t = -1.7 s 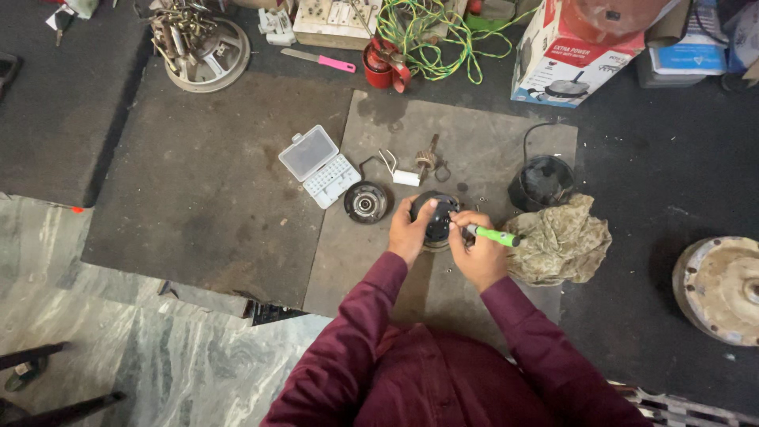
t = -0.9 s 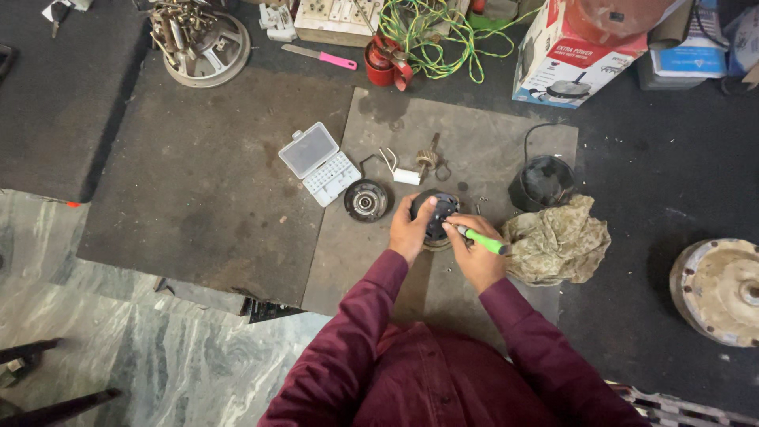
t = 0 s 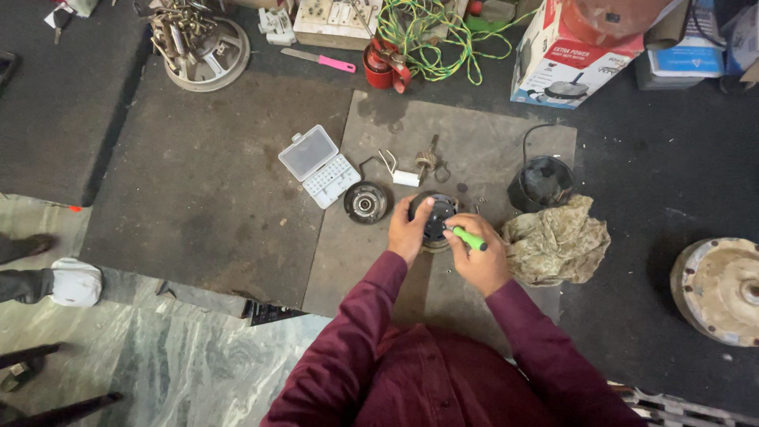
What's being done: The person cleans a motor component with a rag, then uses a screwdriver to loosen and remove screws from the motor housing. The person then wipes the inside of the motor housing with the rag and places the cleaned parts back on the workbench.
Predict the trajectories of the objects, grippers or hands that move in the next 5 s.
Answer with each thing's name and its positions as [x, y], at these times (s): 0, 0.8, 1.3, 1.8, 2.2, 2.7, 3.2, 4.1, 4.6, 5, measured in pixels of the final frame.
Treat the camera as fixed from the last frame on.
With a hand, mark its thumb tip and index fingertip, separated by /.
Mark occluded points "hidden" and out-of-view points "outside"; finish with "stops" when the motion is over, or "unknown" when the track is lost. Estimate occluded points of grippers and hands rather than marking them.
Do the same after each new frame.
green-handled screwdriver: [466, 237] [475, 233] [497, 231] [502, 207] stops
black round motor end cover with bearing: [434, 218] [433, 218] [434, 219] [434, 217] [451, 224] [454, 249] [461, 251] [474, 268] [469, 281] [464, 288]
left hand: [429, 202]/[427, 197] [426, 201]/[425, 198] [427, 202]/[426, 199] [431, 204]/[424, 200] [451, 211]/[443, 206] [450, 236]/[446, 227] [464, 270]/[444, 225] [470, 294]/[455, 240] [457, 303]/[457, 250] [448, 307]/[453, 256]
right hand: [447, 233]/[452, 223] [451, 230]/[464, 221] [476, 224]/[484, 221] [496, 227]/[518, 205] [464, 234]/[460, 229] [468, 258]/[465, 261] [476, 261]/[468, 262] [468, 286]/[493, 251] [451, 301]/[496, 260] [447, 313]/[497, 273]

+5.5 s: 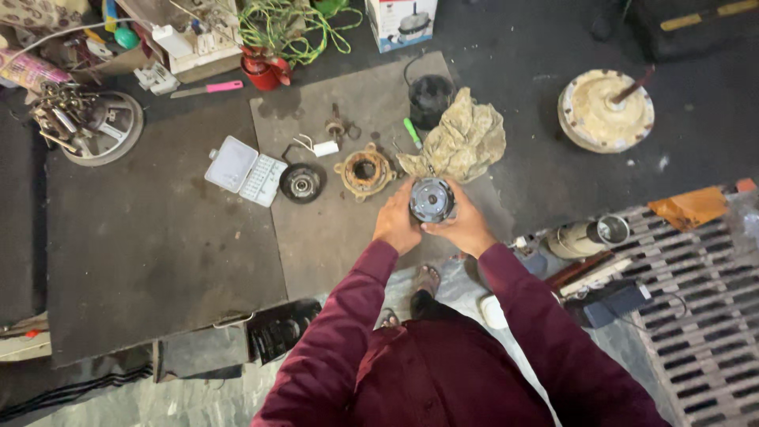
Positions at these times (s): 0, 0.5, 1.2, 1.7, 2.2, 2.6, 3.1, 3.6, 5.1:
green-handled screwdriver: [413, 133] [413, 133] [430, 110] [498, 94] [465, 127] stops
black round motor end cover with bearing: [432, 200] [427, 200] [408, 156] [417, 155] [422, 156] [426, 154] [427, 155] stops
left hand: [420, 225]/[410, 177] [415, 225]/[422, 175] [384, 141]/[418, 147] [390, 137]/[421, 146] [395, 137]/[421, 147] [408, 136]/[425, 145] [409, 138]/[424, 147] [410, 140]/[425, 150] [412, 145]/[425, 148]
right hand: [425, 228]/[444, 179] [436, 175]/[443, 164] [441, 151]/[444, 158] [464, 136]/[473, 142] [436, 144]/[439, 138] [441, 138]/[445, 135] stops

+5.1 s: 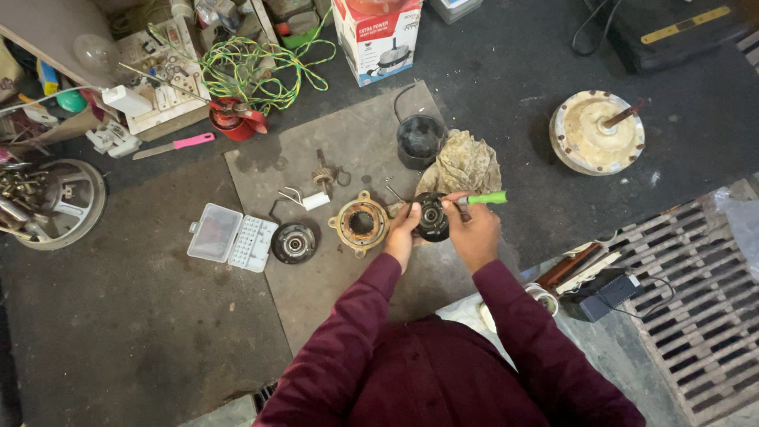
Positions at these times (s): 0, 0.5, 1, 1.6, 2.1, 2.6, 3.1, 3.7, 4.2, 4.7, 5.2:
green-handled screwdriver: [479, 199] [481, 199] [484, 199] [481, 203] [483, 202] [485, 205] [481, 209] [471, 210] [472, 193] [455, 204] [459, 210]
black round motor end cover with bearing: [432, 217] [433, 216] [432, 216] [434, 216] [433, 212] [436, 216] [432, 214] [431, 215] [433, 214] [429, 210] [418, 205]
left hand: [414, 204]/[426, 202] [415, 204]/[426, 202] [413, 205]/[423, 201] [416, 204]/[426, 202] [414, 205]/[420, 199] [417, 207]/[425, 204] [411, 204]/[421, 199] [411, 207]/[422, 199] [410, 209]/[427, 200] [402, 208]/[419, 200] [391, 197]/[414, 193]
right hand: [446, 203]/[450, 199] [448, 201]/[452, 196] [451, 198]/[455, 194] [448, 201]/[452, 199] [453, 202]/[457, 199] [452, 202]/[456, 201] [446, 206]/[449, 202] [437, 210]/[440, 205] [437, 201]/[444, 196] [425, 214]/[428, 210] [427, 215]/[431, 210]

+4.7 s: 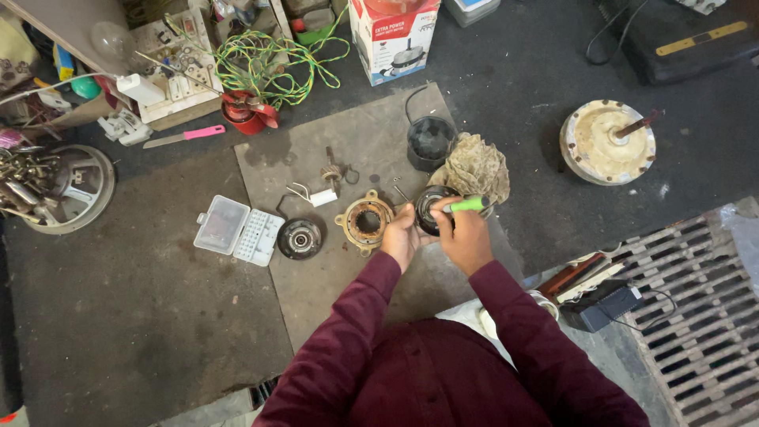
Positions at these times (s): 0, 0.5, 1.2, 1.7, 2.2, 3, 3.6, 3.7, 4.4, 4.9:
green-handled screwdriver: [465, 205] [470, 211] [475, 215] [474, 228] [471, 228] [464, 240] [469, 236] [468, 235] [469, 237] [477, 236]
black round motor end cover with bearing: [438, 210] [427, 205] [422, 200] stops
left hand: [410, 207]/[428, 200] [401, 195]/[423, 193] [394, 195]/[417, 189] stops

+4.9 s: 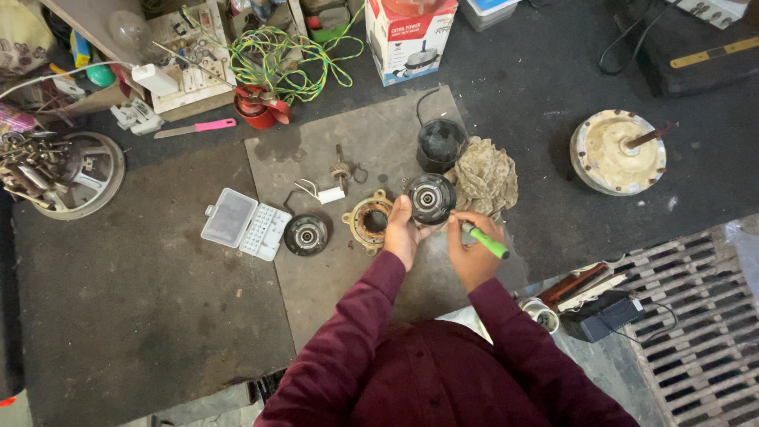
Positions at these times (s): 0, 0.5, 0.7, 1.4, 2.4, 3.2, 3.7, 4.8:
green-handled screwdriver: [484, 240] [485, 231] [485, 230] [481, 224] [478, 229] [483, 212] [482, 204] [483, 203]
right hand: [450, 217]/[456, 214] [449, 211]/[456, 208] [450, 211]/[455, 207] [446, 210]/[451, 205] [445, 212]/[450, 204] [446, 206]/[453, 202] stops

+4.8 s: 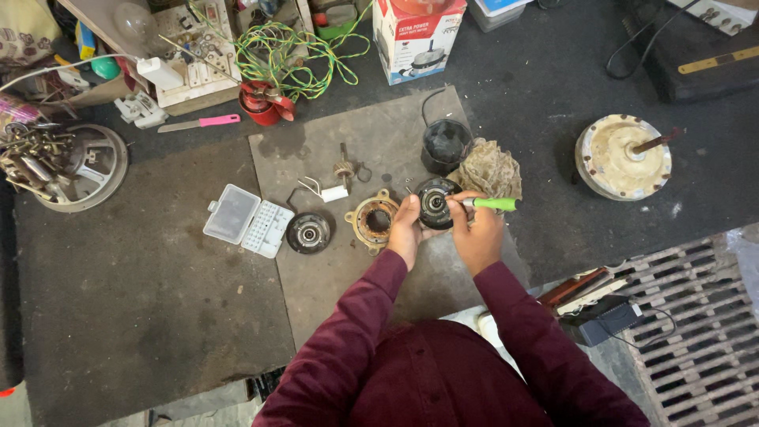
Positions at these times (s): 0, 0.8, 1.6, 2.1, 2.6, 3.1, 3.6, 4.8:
green-handled screwdriver: [489, 204] [495, 202] [495, 203] [490, 208] [478, 206] [480, 186] [486, 184] [456, 238]
left hand: [413, 196]/[431, 194] [417, 195]/[434, 192] [418, 197]/[431, 191] [425, 195]/[426, 185] [433, 201]/[432, 189] [437, 206]/[432, 191] [438, 207]/[434, 192] [426, 196]/[422, 178]
right hand: [451, 202]/[455, 199] [456, 201]/[462, 198] [458, 200]/[463, 197] [457, 202]/[461, 200] [451, 205]/[456, 203] [452, 199]/[458, 194] [456, 198]/[463, 194] [445, 225]/[443, 213]

